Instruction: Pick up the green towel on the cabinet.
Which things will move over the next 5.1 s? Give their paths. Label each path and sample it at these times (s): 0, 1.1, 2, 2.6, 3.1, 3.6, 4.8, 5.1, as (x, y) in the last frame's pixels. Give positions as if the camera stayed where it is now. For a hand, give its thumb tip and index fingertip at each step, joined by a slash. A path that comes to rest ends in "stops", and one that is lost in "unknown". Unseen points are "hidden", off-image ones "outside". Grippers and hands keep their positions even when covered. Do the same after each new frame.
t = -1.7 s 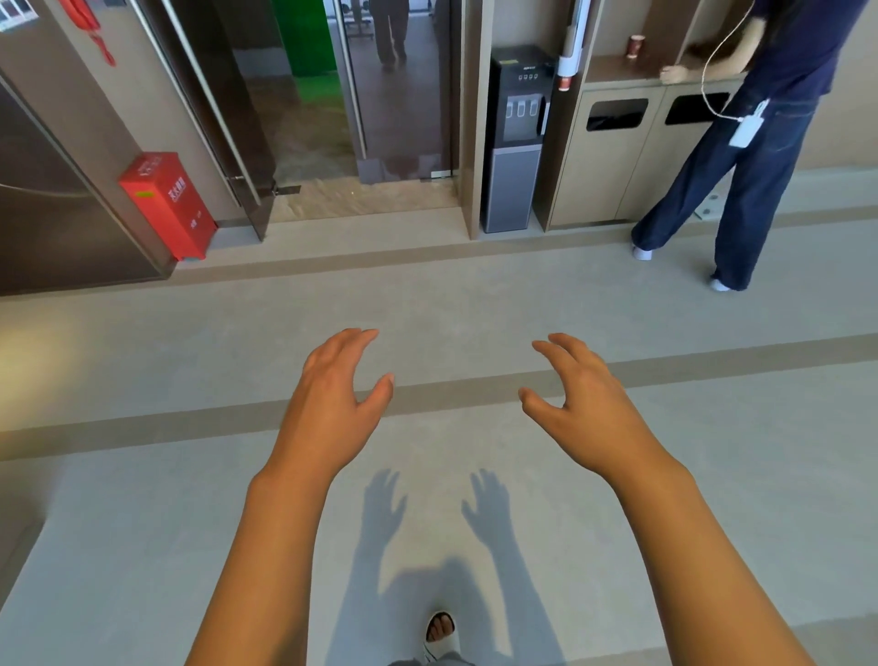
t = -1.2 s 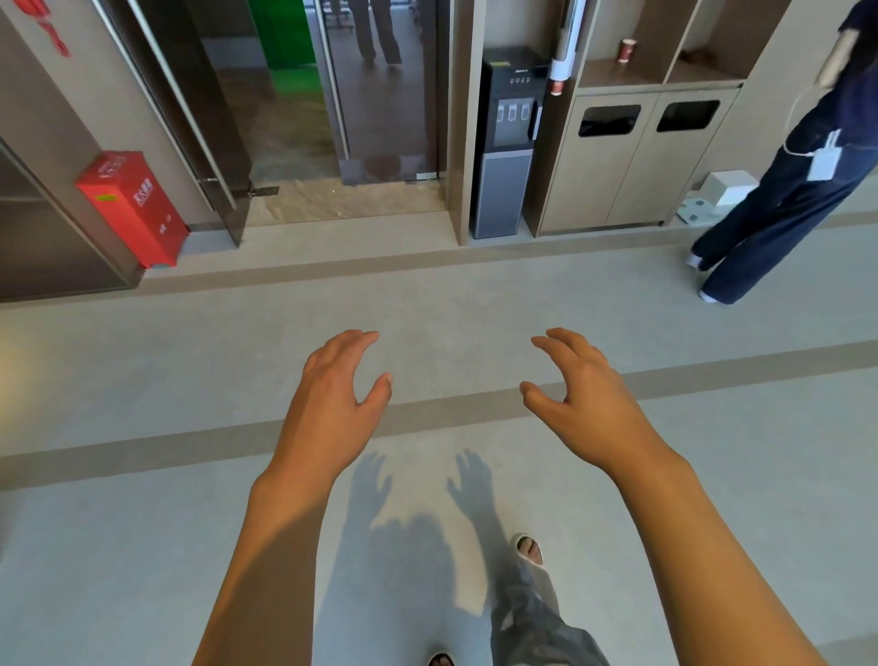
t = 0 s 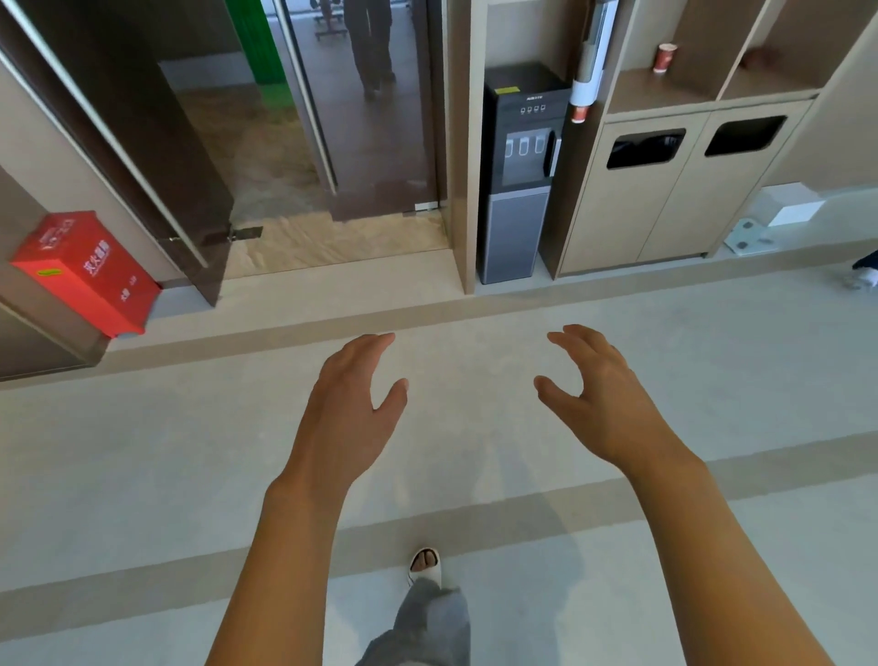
left hand: (401, 379)/(391, 334) (454, 165)/(451, 145) (509, 107)/(506, 93) (502, 52)/(501, 40) (529, 27)/(525, 15) outside outside outside
right hand: (537, 378)/(551, 333) (527, 173)/(540, 151) (567, 116)/(576, 103) (556, 68)/(566, 56) (572, 36)/(576, 23) outside outside outside

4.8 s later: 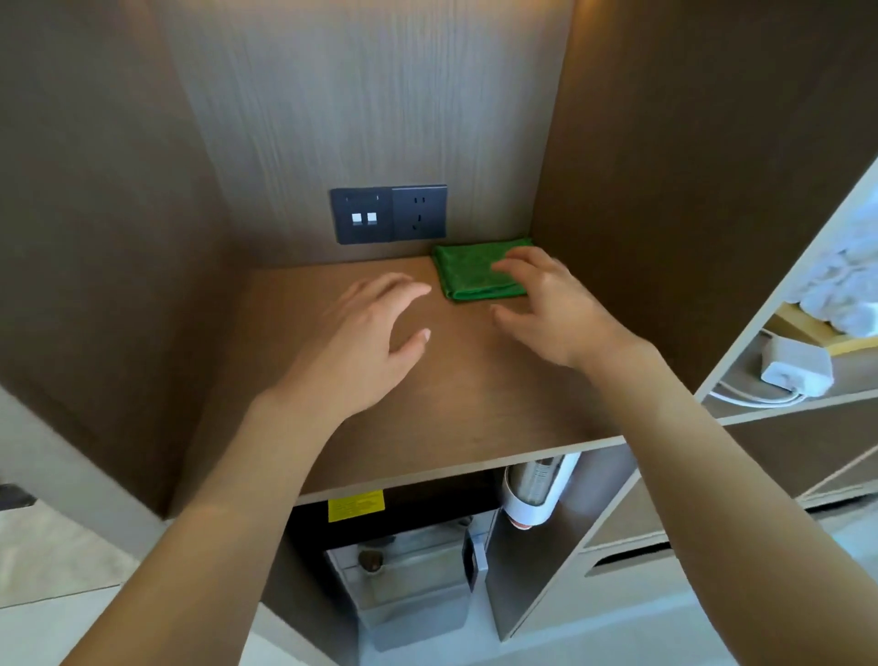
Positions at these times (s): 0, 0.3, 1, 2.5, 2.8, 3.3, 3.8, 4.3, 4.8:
green towel: (483, 269) (483, 269) (468, 301) (460, 346) (444, 374) (399, 408) (351, 484) outside outside
left hand: (425, 330)/(427, 281) (450, 304)/(450, 265) (453, 332)/(451, 293) (441, 358)/(437, 330) (417, 385)/(418, 358) (378, 433)/(379, 393) (340, 556)/(320, 491) outside unknown
right hand: (494, 312)/(498, 267) (480, 299)/(485, 264) (477, 314)/(476, 312) (470, 349)/(463, 330) (455, 379)/(449, 358) (415, 409)/(404, 389) (378, 481)/(365, 462) outside unknown

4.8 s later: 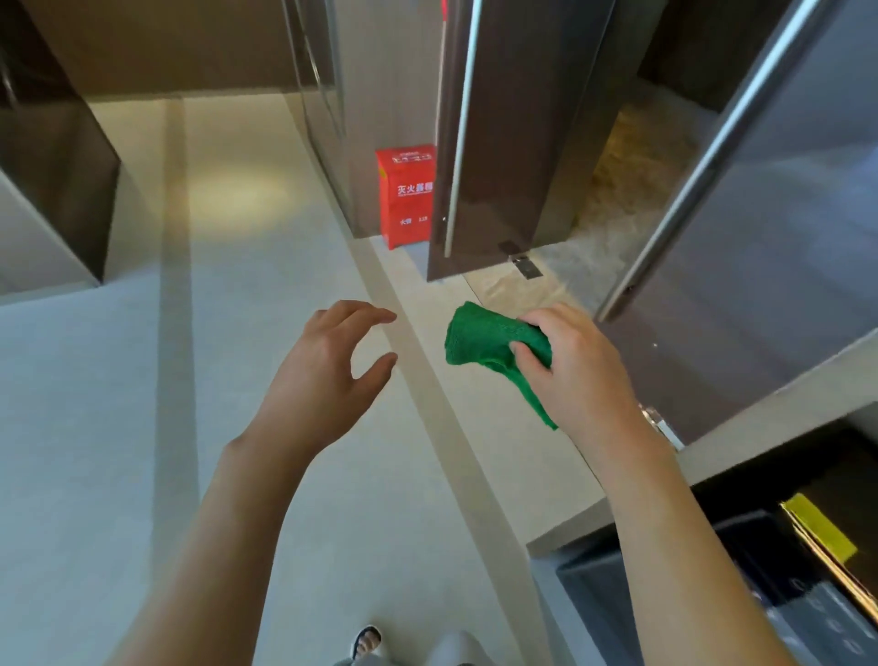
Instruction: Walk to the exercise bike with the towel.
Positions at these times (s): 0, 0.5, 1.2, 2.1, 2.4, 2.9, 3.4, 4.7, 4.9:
green towel: (498, 346) (332, 316) (293, 262) (228, 236) (168, 227) (151, 218) (156, 243) outside outside
left hand: (390, 357)/(392, 318) (204, 349)/(202, 313) (180, 305)/(171, 282) (137, 290)/(122, 272) (64, 275)/(51, 259) (42, 263)/(35, 249) (47, 284)/(41, 271) outside outside
right hand: (519, 342)/(521, 329) (351, 307)/(352, 297) (309, 253)/(308, 244) (243, 227)/(240, 222) (182, 218)/(181, 213) (163, 211)/(163, 206) (168, 234)/(168, 229) outside outside

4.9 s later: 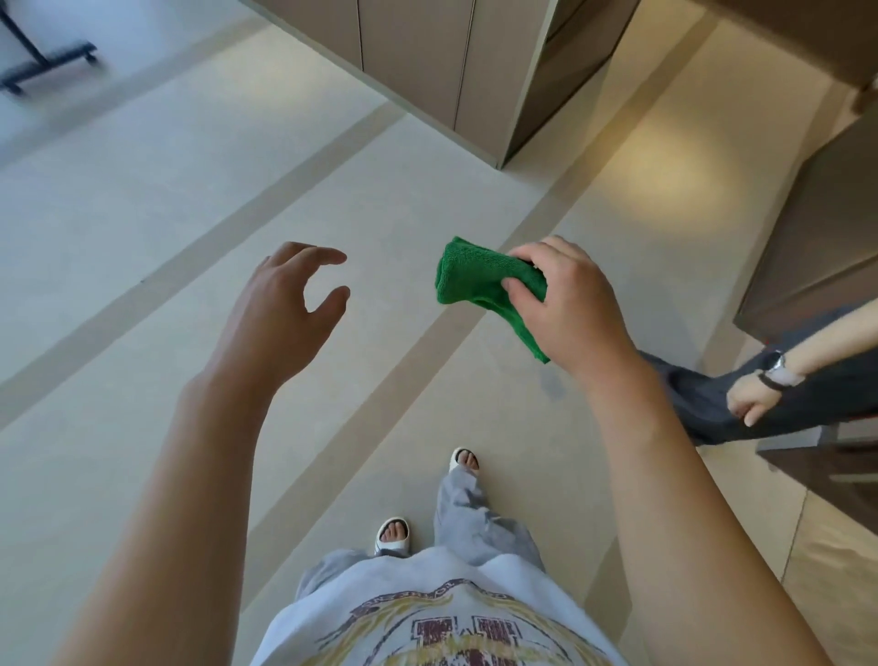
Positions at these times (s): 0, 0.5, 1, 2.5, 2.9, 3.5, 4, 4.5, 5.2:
green towel: (488, 280) (476, 151) (391, 89) outside outside outside outside outside outside
left hand: (343, 290)/(344, 260) (353, 177)/(351, 148) (283, 136)/(274, 108) outside outside outside outside outside outside
right hand: (514, 279)/(513, 265) (502, 144)/(499, 135) (410, 77)/(402, 71) outside outside outside outside outside outside

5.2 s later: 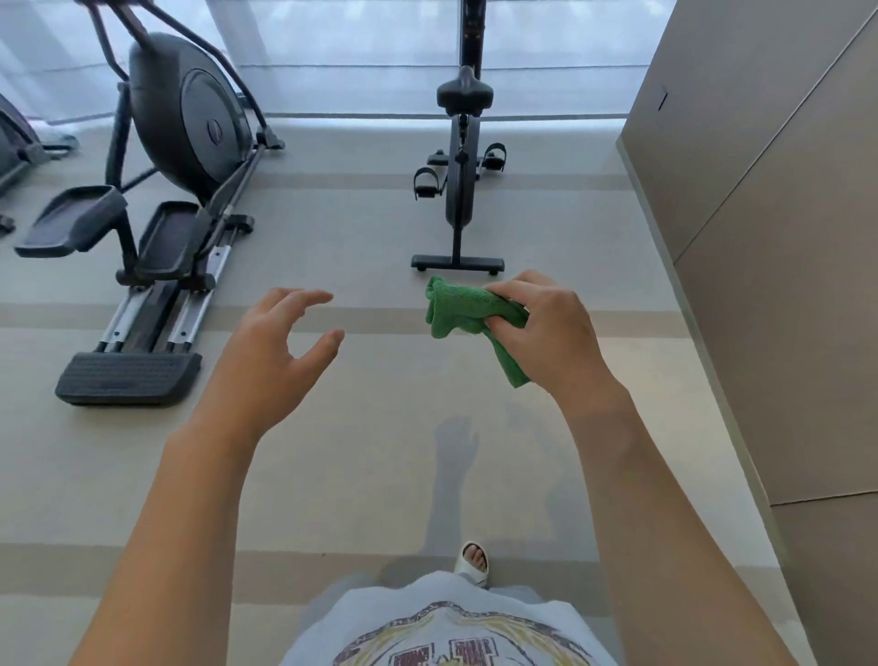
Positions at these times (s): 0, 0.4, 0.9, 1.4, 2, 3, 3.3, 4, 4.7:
green towel: (475, 314) (467, 252) (416, 164) (380, 126) (425, 82) (448, 36) (432, 5) (445, 5) (467, 19)
left hand: (338, 332)/(333, 298) (338, 270)/(334, 242) (312, 153)/(311, 134) (301, 112)/(302, 97) (390, 67)/(390, 57) (432, 35)/(435, 23) (414, 5)/outside (427, 6)/outside (451, 24)/(454, 14)
right hand: (490, 316)/(477, 294) (480, 254)/(468, 233) (428, 164)/(421, 150) (392, 124)/(384, 112) (438, 80)/(428, 70) (458, 43)/(451, 30) (448, 17)/outside (459, 9)/(454, 3) (480, 16)/(475, 12)

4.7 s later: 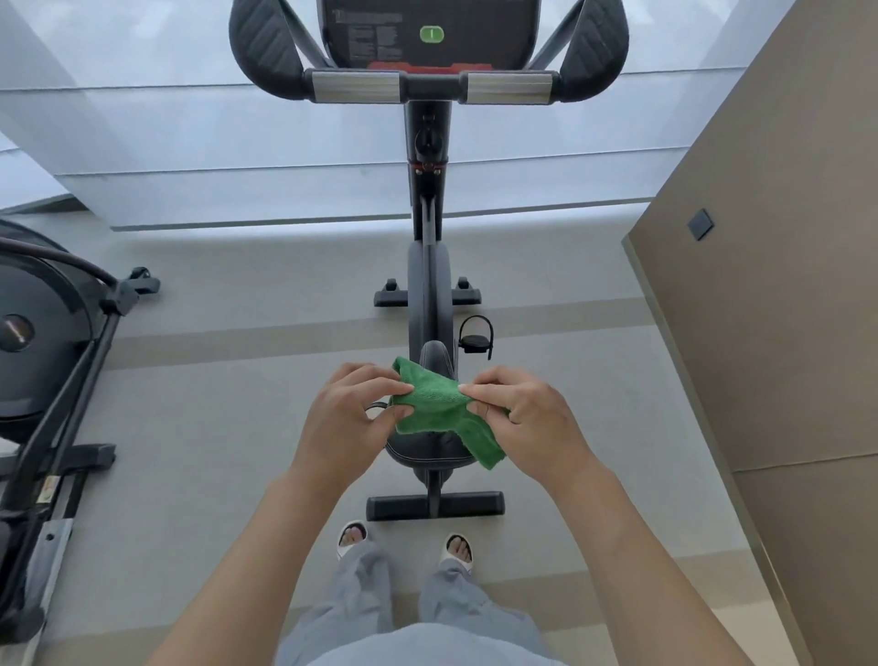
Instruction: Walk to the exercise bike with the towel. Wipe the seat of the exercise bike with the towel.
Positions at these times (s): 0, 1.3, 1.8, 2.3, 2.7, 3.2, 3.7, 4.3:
green towel: (443, 408) (429, 396) (423, 358) (427, 380) (447, 423) (421, 355) (455, 428) (403, 382)
left hand: (403, 411)/(407, 392) (364, 408)/(374, 391) (359, 423)/(367, 405) (361, 431)/(371, 412) (379, 429)/(391, 412) (362, 440)/(376, 427) (375, 472)/(391, 444) (310, 471)/(328, 441)
right hand: (474, 402)/(460, 388) (392, 427)/(424, 378) (410, 370)/(422, 333) (425, 402)/(428, 376) (448, 450)/(449, 419) (424, 372)/(426, 346) (469, 456)/(467, 422) (373, 396)/(380, 382)

